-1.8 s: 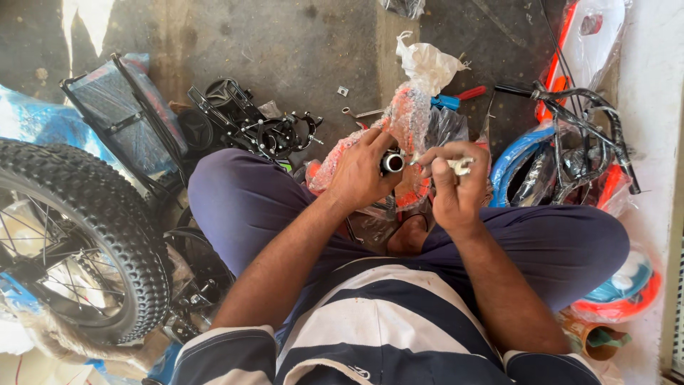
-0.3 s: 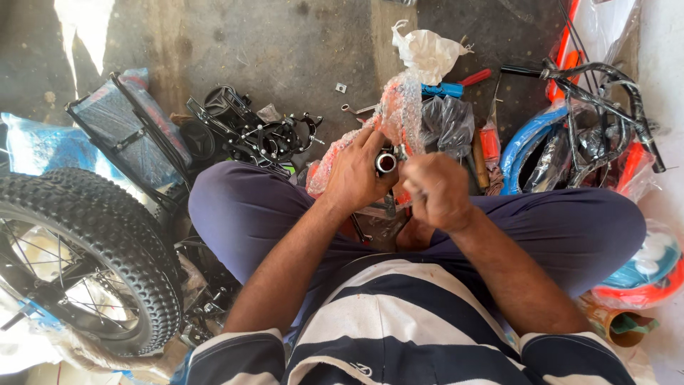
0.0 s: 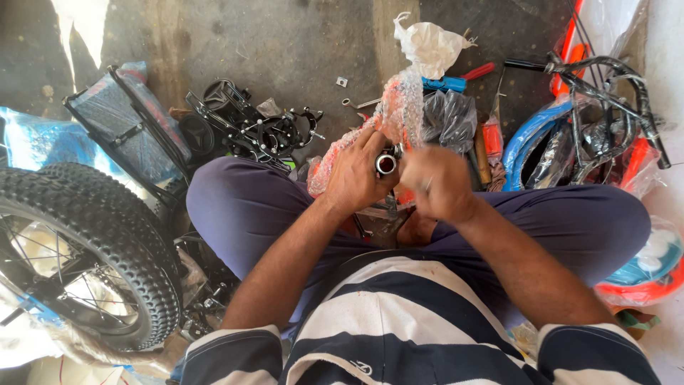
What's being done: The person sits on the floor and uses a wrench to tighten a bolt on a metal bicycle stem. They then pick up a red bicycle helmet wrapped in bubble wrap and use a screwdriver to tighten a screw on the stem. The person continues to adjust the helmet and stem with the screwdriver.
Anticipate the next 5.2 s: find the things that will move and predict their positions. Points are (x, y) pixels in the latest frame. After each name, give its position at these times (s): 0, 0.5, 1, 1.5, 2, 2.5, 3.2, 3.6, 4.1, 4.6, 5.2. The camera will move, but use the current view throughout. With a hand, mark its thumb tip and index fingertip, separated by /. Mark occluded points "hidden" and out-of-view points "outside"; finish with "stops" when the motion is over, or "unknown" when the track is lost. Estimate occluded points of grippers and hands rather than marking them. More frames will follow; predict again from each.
bubble-wrapped orange bicycle saddle with metal post and backrest: (386, 148) (388, 153) (391, 158) (395, 168) (395, 164) (396, 162) (396, 158) (389, 160) (392, 148) stops
small silver wrench: (406, 167) (408, 169) (442, 127) (430, 135) (429, 127) (428, 143) (416, 182) (425, 126) (408, 170) (414, 156) (436, 134)
left hand: (393, 171)/(389, 147) (395, 175)/(391, 149) (396, 182)/(395, 151) (400, 190)/(398, 155) (399, 187)/(399, 156) (400, 183)/(399, 159) (398, 183)/(395, 158) (399, 168)/(393, 149) stops
right hand: (409, 170)/(411, 176) (401, 180)/(405, 167) (453, 110)/(446, 100) (442, 93)/(436, 94) (430, 99)/(425, 101) (431, 123)/(428, 115) (407, 217)/(405, 212) (437, 111)/(429, 108) (394, 210)/(398, 197) (414, 140)/(414, 136) (445, 116)/(442, 115)

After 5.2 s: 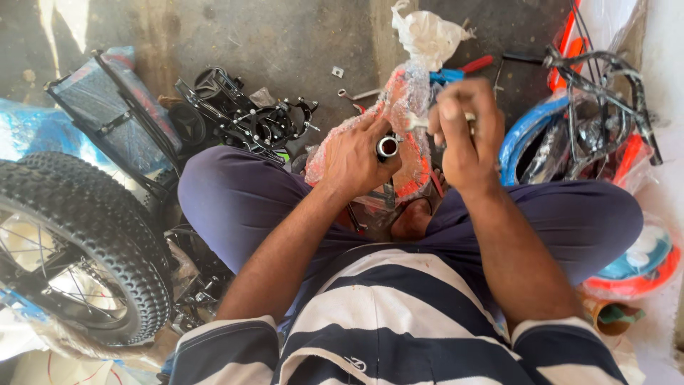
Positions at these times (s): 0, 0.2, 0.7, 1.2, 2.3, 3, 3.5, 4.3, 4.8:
bubble-wrapped orange bicycle saddle with metal post and backrest: (388, 139) (390, 141) (393, 139) (394, 140) (394, 148) (395, 151) stops
small silver wrench: (437, 122) (434, 146) (405, 155) (406, 147) (414, 145) (433, 135) (423, 150) (415, 151) (421, 146)
left hand: (395, 158)/(388, 136) (398, 157)/(388, 137) (397, 163)/(389, 136) (401, 163)/(393, 138) (405, 166)/(395, 148) (401, 170)/(395, 150) (404, 174)/(397, 152) stops
right hand: (447, 103)/(443, 102) (434, 135)/(429, 130) (383, 187)/(399, 171) (401, 157)/(407, 153) (434, 128)/(424, 134) (477, 73)/(457, 91) (470, 135)/(440, 140) (451, 150)/(428, 150) (456, 76)/(444, 105)

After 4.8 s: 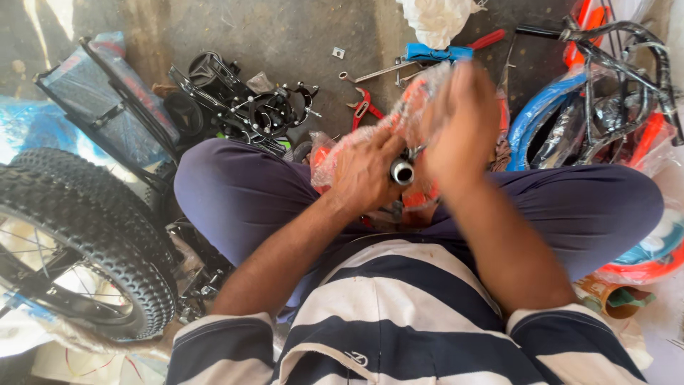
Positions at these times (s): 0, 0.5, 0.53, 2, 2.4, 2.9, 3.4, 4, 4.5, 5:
bubble-wrapped orange bicycle saddle with metal post and backrest: (400, 155) (397, 150) (396, 151) (395, 145) (395, 150) (398, 166) (399, 160) (389, 183) (371, 182) (379, 189)
small silver wrench: (424, 147) hidden hidden (412, 152) (431, 126) (448, 146) (426, 215) (434, 154) hidden hidden
left hand: (408, 179)/(403, 149) (405, 174)/(397, 146) (404, 175)/(398, 146) (405, 172)/(396, 146) (400, 164)/(395, 141) (403, 164)/(396, 131) (408, 149)/(394, 124) (393, 181)/(391, 149) (390, 168)/(378, 140) (388, 175)/(380, 155)
right hand: (460, 73)/(448, 104) (450, 150)/(427, 154) (450, 152)/(428, 156) (464, 147)/(441, 156) (457, 46)/(441, 72) (447, 129)/(456, 142) (431, 211)/(442, 215) (452, 156)/(454, 145) (380, 189)/(388, 184) (402, 167)/(418, 157)

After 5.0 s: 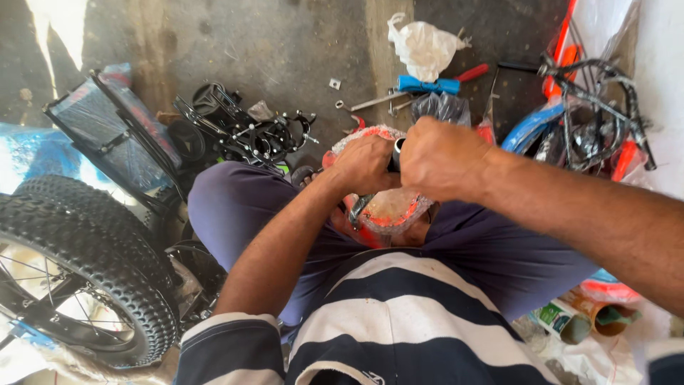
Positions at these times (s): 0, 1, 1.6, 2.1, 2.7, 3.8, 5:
right hand: (417, 172)/(432, 163) (429, 172)/(445, 157) (424, 165)/(439, 156) (428, 166)/(451, 155) (422, 165)/(435, 155) stops

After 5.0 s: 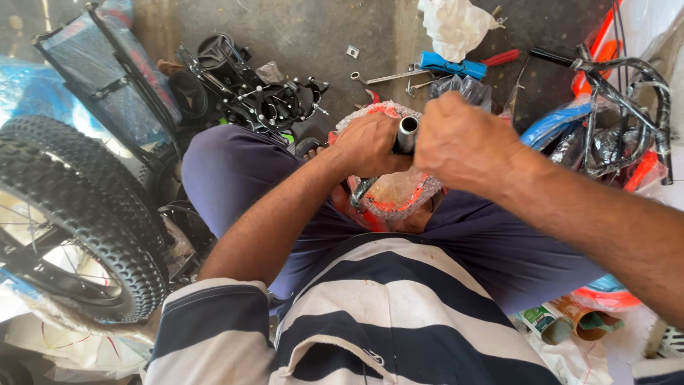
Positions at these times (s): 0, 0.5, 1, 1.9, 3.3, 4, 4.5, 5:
small silver wrench: hidden (448, 140) (437, 140) (419, 141) (450, 146) (452, 135) stops
left hand: (408, 165)/(402, 145) (410, 165)/(403, 148) (407, 162)/(417, 127) (396, 159)/(402, 134) (406, 156)/(395, 134) (415, 158)/(410, 138) (411, 159)/(398, 139) (416, 160)/(407, 143)
right hand: (441, 146)/(457, 141) (442, 151)/(463, 137) (429, 148)/(439, 137) (435, 144)/(454, 128) (440, 154)/(463, 144) (443, 141)/(483, 131) (434, 145)/(449, 139) (449, 152)/(482, 141)

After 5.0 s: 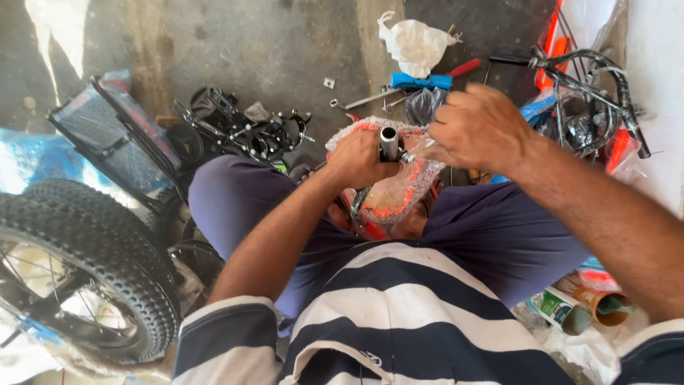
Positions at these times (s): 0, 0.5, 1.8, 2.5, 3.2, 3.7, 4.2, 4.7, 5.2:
bubble-wrapped orange bicycle saddle with metal post and backrest: (387, 179) (388, 182) (363, 116) (354, 131) (426, 174) (468, 175) (468, 175) (403, 172) (378, 200)
small silver wrench: (424, 148) (423, 149) hidden (413, 128) (510, 118) (472, 143) (415, 189) (395, 147) (379, 114)
red pliers with blue grips: (352, 118) (352, 118) hidden (398, 111) (490, 71) (428, 98) (376, 203) (300, 155) (295, 161)
left hand: (399, 170)/(389, 155) (398, 174)/(392, 157) (343, 153)/(330, 116) (331, 181)/(307, 138) (377, 181)/(361, 145) (412, 110)/(431, 120) (391, 209)/(417, 166) (337, 169)/(325, 157) (322, 184)/(334, 107)
right hand: (426, 159)/(454, 144) (423, 159)/(438, 151) (366, 153)/(370, 151) (397, 130)/(413, 132) (485, 121)/(495, 127) (436, 158)/(441, 119) (416, 211)/(389, 203) (373, 217)/(383, 165) (365, 137)/(379, 115)

